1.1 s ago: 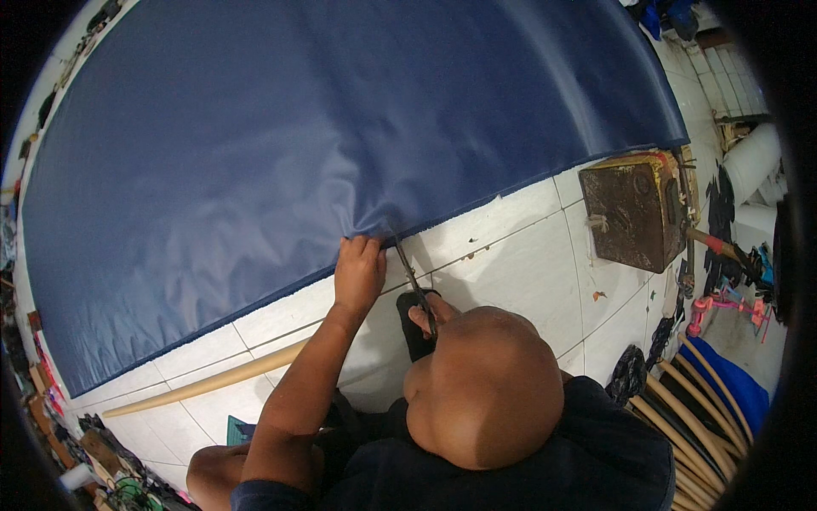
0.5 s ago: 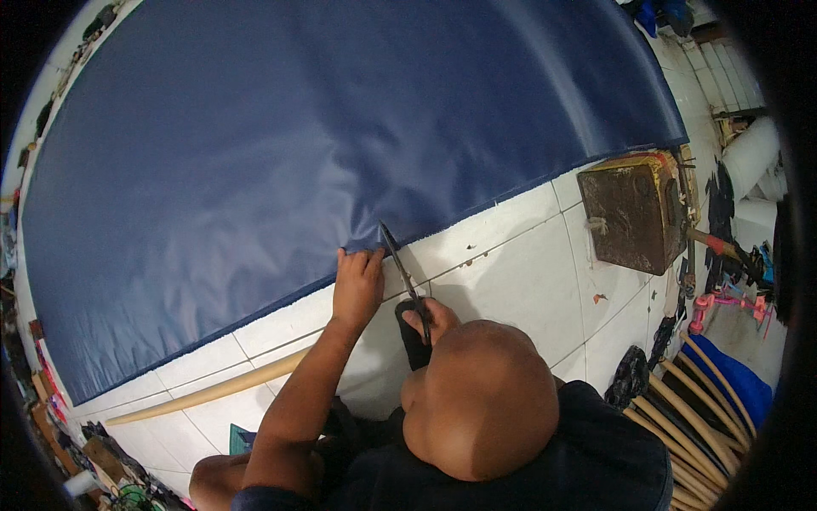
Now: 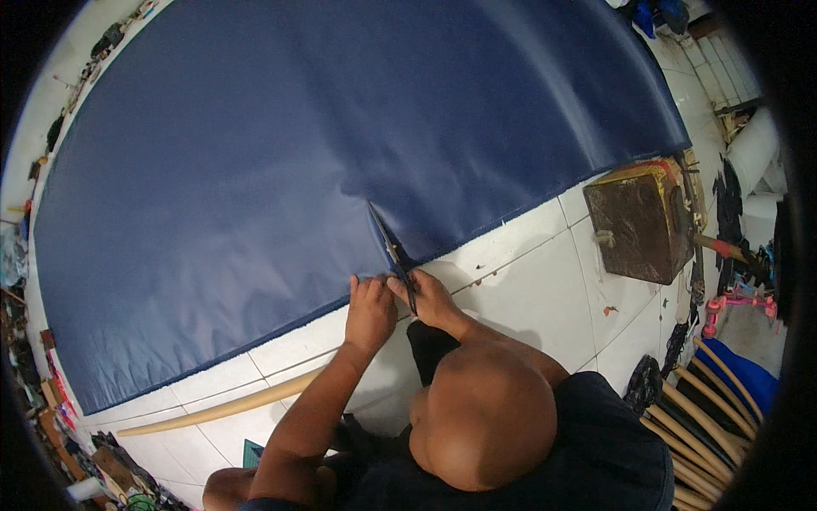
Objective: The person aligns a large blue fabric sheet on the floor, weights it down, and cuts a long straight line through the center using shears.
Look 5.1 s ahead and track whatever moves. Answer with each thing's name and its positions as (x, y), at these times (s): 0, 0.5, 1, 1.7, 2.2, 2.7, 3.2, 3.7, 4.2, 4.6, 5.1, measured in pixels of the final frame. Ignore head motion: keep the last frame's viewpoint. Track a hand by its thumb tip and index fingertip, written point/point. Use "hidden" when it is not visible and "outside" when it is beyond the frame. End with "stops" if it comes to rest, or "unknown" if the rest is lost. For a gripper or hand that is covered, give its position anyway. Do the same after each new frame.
large black-handled shears: (392, 248) (362, 188) (326, 112) (297, 53) (302, 55) (295, 53) (274, 3) (276, 10) outside outside outside
left hand: (390, 302)/(391, 278) (389, 308)/(391, 279) (396, 317)/(394, 285) (385, 263)/(373, 242) (321, 111)/(285, 91) (328, 125)/(290, 107) (329, 126)/(295, 112) (255, 13)/(236, 13) (258, 16)/(239, 16) (261, 19)/(241, 20) (264, 22)/(244, 23)
right hand: (391, 284)/(407, 294) (354, 212)/(373, 234) (316, 128)/(342, 151) (286, 61)/(305, 82) (291, 68)/(307, 87) (288, 68)/(305, 76) (265, 11)/(279, 25) (268, 17)/(280, 28) outside/(268, 6) outside outside

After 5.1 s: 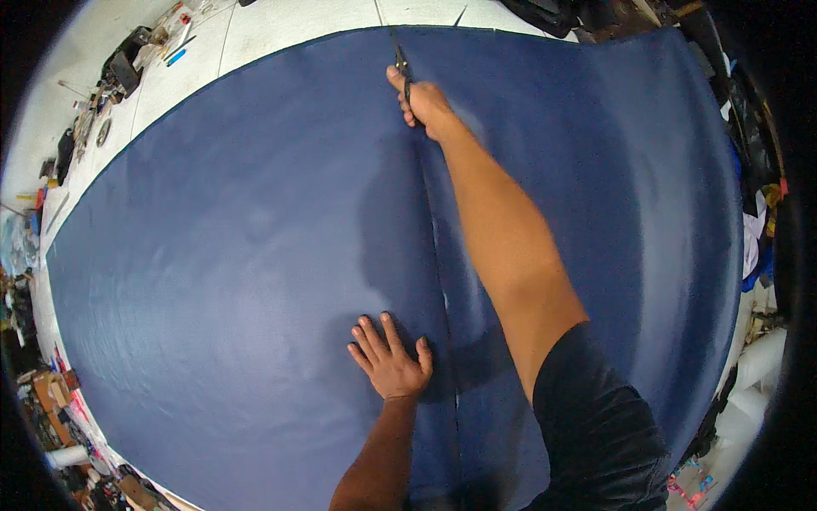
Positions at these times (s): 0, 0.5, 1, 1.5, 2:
large black-handled shears: (402, 65) (493, 212) (570, 421) (562, 406) (536, 505)
left hand: (419, 340)/(382, 317) (418, 339)/(381, 315) (425, 321)/(383, 299) (369, 475)/(357, 457) outside
right hand: (387, 73)/(401, 102) (477, 243)/(483, 252) (545, 431)/(563, 430) (541, 428)/(562, 423) outside/(520, 510)

